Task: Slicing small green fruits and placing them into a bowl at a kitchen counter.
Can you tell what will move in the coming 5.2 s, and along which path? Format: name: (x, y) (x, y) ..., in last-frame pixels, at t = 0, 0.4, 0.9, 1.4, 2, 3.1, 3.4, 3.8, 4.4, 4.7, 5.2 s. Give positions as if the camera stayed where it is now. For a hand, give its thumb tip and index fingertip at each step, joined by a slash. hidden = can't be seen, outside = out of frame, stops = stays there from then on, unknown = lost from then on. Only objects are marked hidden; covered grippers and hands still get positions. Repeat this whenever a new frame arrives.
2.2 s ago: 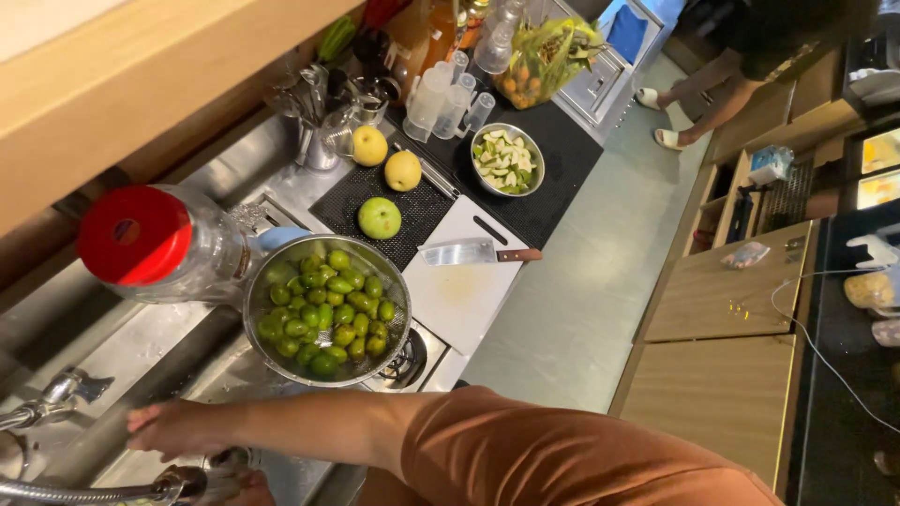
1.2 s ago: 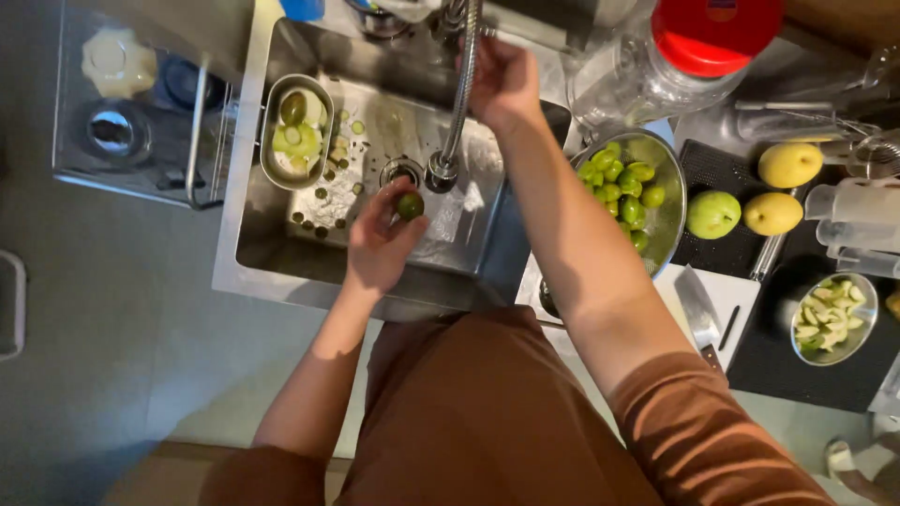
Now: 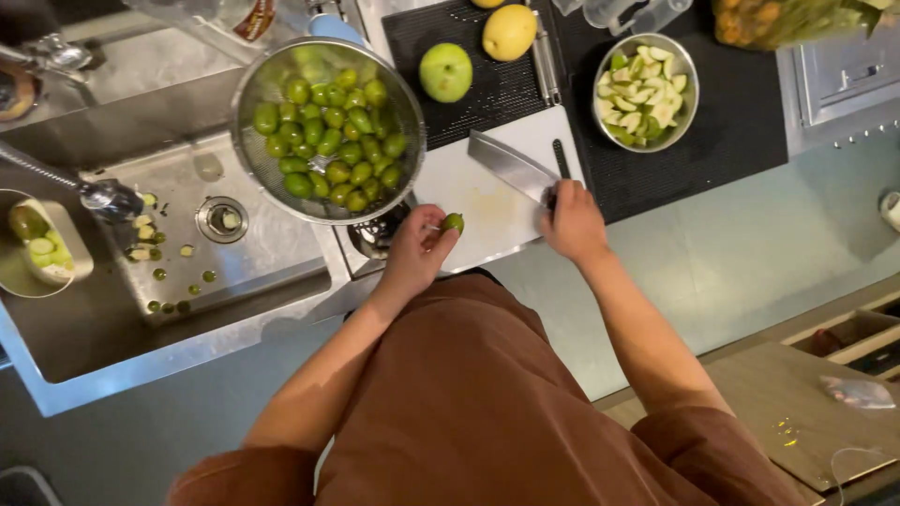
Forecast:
cleaver with wooden handle: (520, 171) (502, 225) (474, 209) (493, 184) (485, 227) (490, 216) (513, 207) (547, 184) (600, 158) (532, 174) (473, 229)
small green fruit: (451, 224) (482, 218) (479, 213) (475, 219) (481, 221) (464, 220) (505, 200) (525, 189) (447, 205) (446, 200) (489, 217)
left hand: (451, 235)/(441, 216) (485, 228)/(482, 216) (482, 220)/(477, 212) (484, 228)/(474, 209) (479, 231)/(474, 229) (449, 217)/(489, 212) (518, 196)/(533, 197) (552, 201)/(545, 164) (460, 202)/(466, 197) (407, 191)/(462, 188) (479, 214)/(504, 210)
right hand: (549, 214)/(558, 190) (538, 260)/(534, 236) (514, 251)/(511, 237) (523, 224)/(523, 218) (527, 260)/(524, 249) (528, 266)/(527, 251) (540, 255)/(546, 247) (565, 246)/(554, 239) (627, 218)/(628, 242) (587, 225)/(554, 227) (534, 285)/(514, 224)

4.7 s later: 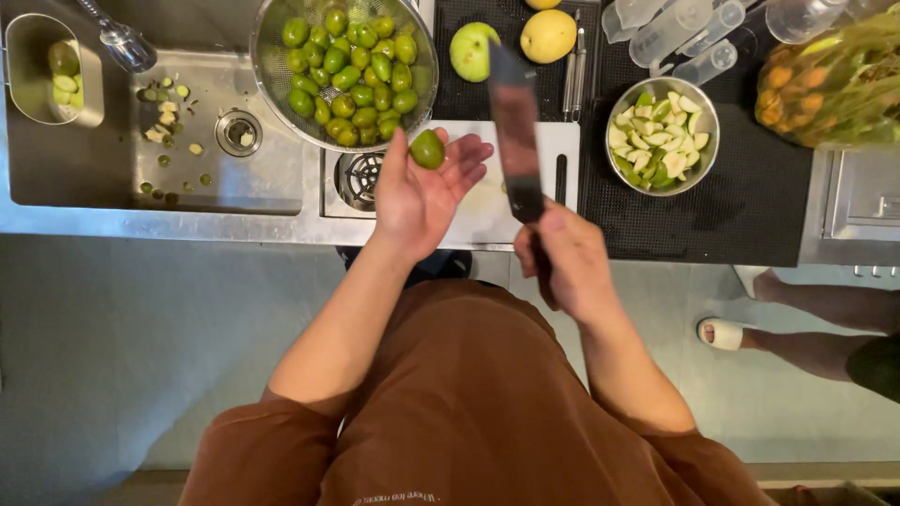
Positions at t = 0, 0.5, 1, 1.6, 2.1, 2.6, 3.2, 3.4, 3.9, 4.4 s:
cleaver with wooden handle: (519, 148) (441, 182) (520, 175) (502, 172) (553, 173) (634, 166) (671, 194) (669, 177) (623, 157) (605, 123)
small green fruit: (427, 149) (460, 176) (500, 197) (474, 211) (522, 198) (598, 183) (621, 181) (621, 186) (577, 169) (563, 144)
left hand: (393, 128)/(445, 140) (450, 168)/(478, 174) (506, 211)/(502, 184) (505, 203)/(515, 198) (531, 164)/(561, 168) (634, 179)/(640, 186) (644, 184)/(644, 194) (639, 195)/(638, 189) (604, 166)/(591, 169) (537, 107)/(577, 128)
right hand: (553, 213)/(525, 211) (479, 256)/(483, 192) (549, 228)/(521, 232) (496, 240)/(497, 222) (536, 228)/(534, 230) (591, 221)/(589, 212) (621, 232)/(619, 235) (636, 229)/(643, 210) (617, 197)/(634, 160) (622, 183)/(590, 191)

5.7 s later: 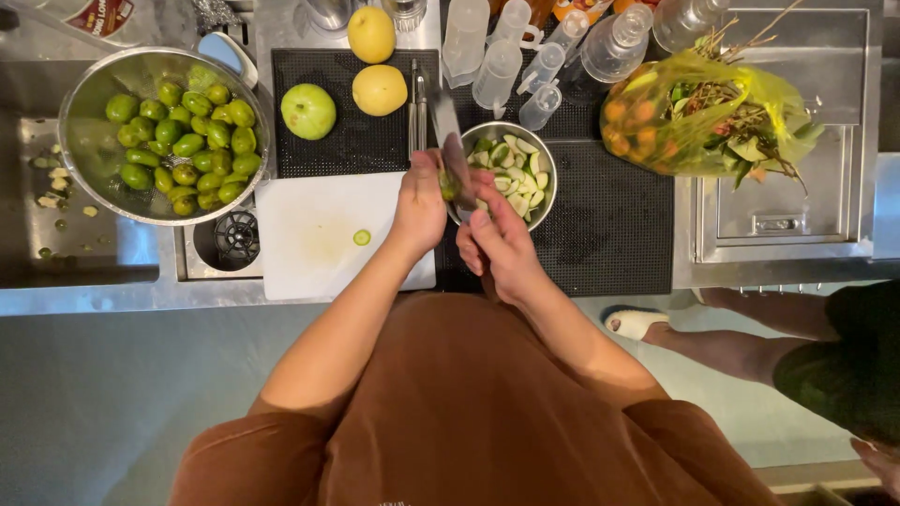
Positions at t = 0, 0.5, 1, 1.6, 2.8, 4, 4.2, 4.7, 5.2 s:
cleaver with wooden handle: (453, 152) (478, 157) (477, 163) (540, 146) (602, 143) (487, 149) (496, 146) (483, 155) (477, 166)
small green fruit: (447, 184) (442, 193) (452, 190) (435, 178) (497, 212) (479, 187) (477, 189) (465, 195) (451, 202)
left hand: (416, 153)/(461, 165) (471, 185)/(477, 179) (445, 154)/(484, 148) (447, 154)/(469, 150) (510, 207)/(511, 187) (468, 178)/(494, 172) (476, 185)/(489, 168) (473, 178)/(494, 175) (488, 206)/(495, 188)
right hand: (479, 211)/(468, 182) (479, 222)/(473, 208) (473, 221)/(470, 221) (506, 208)/(518, 171) (530, 185)/(545, 182) (511, 224)/(497, 197) (514, 219)/(498, 199) (509, 244)/(487, 199) (512, 231)/(479, 215)

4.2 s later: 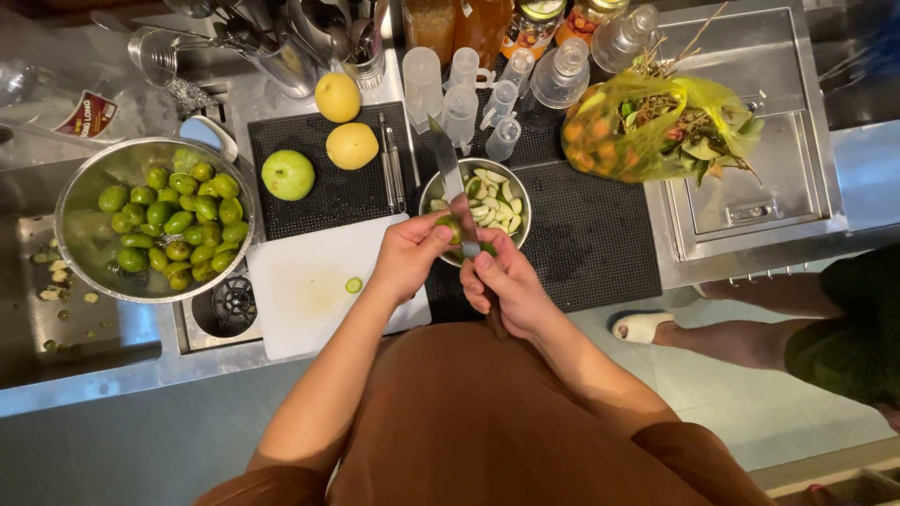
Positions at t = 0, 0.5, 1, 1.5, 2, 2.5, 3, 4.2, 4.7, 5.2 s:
cleaver with wooden handle: (454, 190) (440, 200) (439, 211) (424, 197) (428, 204) (494, 169) (527, 169) (434, 198) (457, 192) (468, 193)
small green fruit: (447, 231) (434, 238) (418, 247) (419, 243) (426, 245) (433, 247) (452, 237) (441, 225) (448, 231) (448, 231)
left hand: (444, 227)/(456, 209) (436, 222)/(458, 216) (451, 246)/(458, 228) (437, 223)/(451, 211) (416, 213)/(448, 212) (419, 214)/(439, 208) (455, 242)/(457, 225) (432, 228)/(444, 211) (451, 241)/(455, 212) (463, 244)/(468, 223)
right hand: (480, 254)/(465, 238) (474, 279)/(452, 239) (478, 266)/(449, 255) (452, 265)/(454, 230) (449, 266)/(443, 247) (450, 252)/(468, 214) (478, 232)/(485, 227) (476, 260)/(457, 225) (489, 249)/(467, 229) (507, 242)/(478, 243)

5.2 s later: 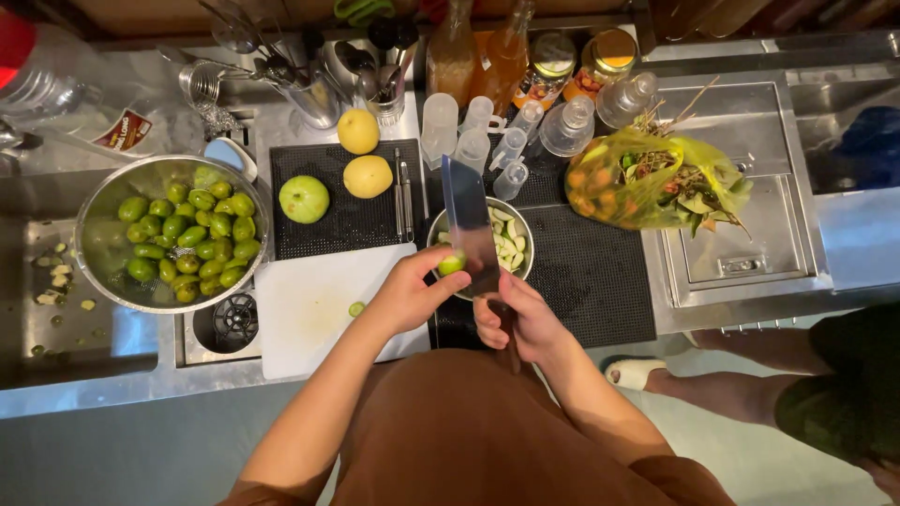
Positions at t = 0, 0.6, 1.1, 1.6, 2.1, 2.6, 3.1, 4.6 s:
cleaver with wooden handle: (471, 228) (423, 221) (442, 221) (454, 252) (508, 214) (547, 212) (461, 233) (449, 236)
small green fruit: (450, 263) (440, 260) (432, 258) (428, 268) (442, 278) (459, 283) (445, 266) (446, 269)
left hand: (463, 275)/(469, 256) (425, 237)/(452, 241) (411, 225)/(462, 222) (405, 236)/(450, 235) (446, 274)/(450, 267) (448, 275)/(457, 267) (432, 269)/(446, 252) (449, 280)/(458, 259)
right hand: (506, 275)/(478, 276) (448, 279)/(453, 252) (450, 278)/(450, 241) (458, 281)/(466, 246) (462, 285)/(490, 249) (487, 261)/(495, 257) (493, 277)/(465, 278) (486, 295)/(458, 276)

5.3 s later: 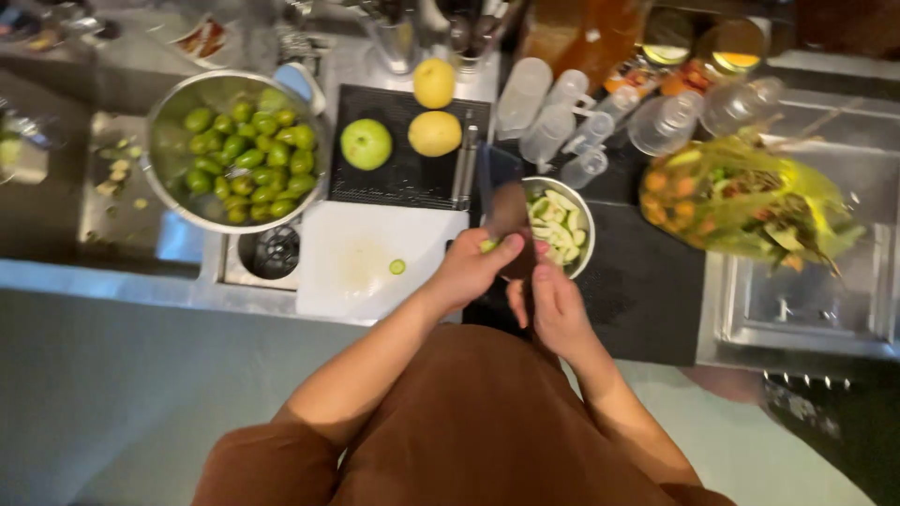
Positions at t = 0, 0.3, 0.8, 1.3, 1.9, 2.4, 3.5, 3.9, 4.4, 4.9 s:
cleaver with wooden handle: (506, 211) (519, 202) (492, 192) (563, 178) (612, 186) (568, 185) (509, 214) (487, 242) (492, 250) (479, 265)
small green fruit: (488, 246) (498, 235) (479, 238) (493, 239) (519, 251) (500, 232) (523, 245) (520, 238) (523, 246) (524, 246)
left hand: (520, 241)/(535, 239) (521, 228)/(525, 229) (494, 221)/(511, 223) (473, 213)/(502, 228) (519, 244)/(527, 234) (490, 228)/(501, 218) (506, 240)/(508, 233) (509, 245)/(513, 224) (507, 251)/(518, 234) (500, 247)/(515, 228)
right hand: (539, 267)/(512, 255) (516, 263)/(528, 242) (500, 263)/(509, 244) (508, 247)/(532, 214) (546, 230)/(552, 232) (572, 237)/(556, 255) (537, 282)/(532, 231) (517, 293)/(534, 228) (526, 299)/(536, 236) (515, 300)/(540, 234)

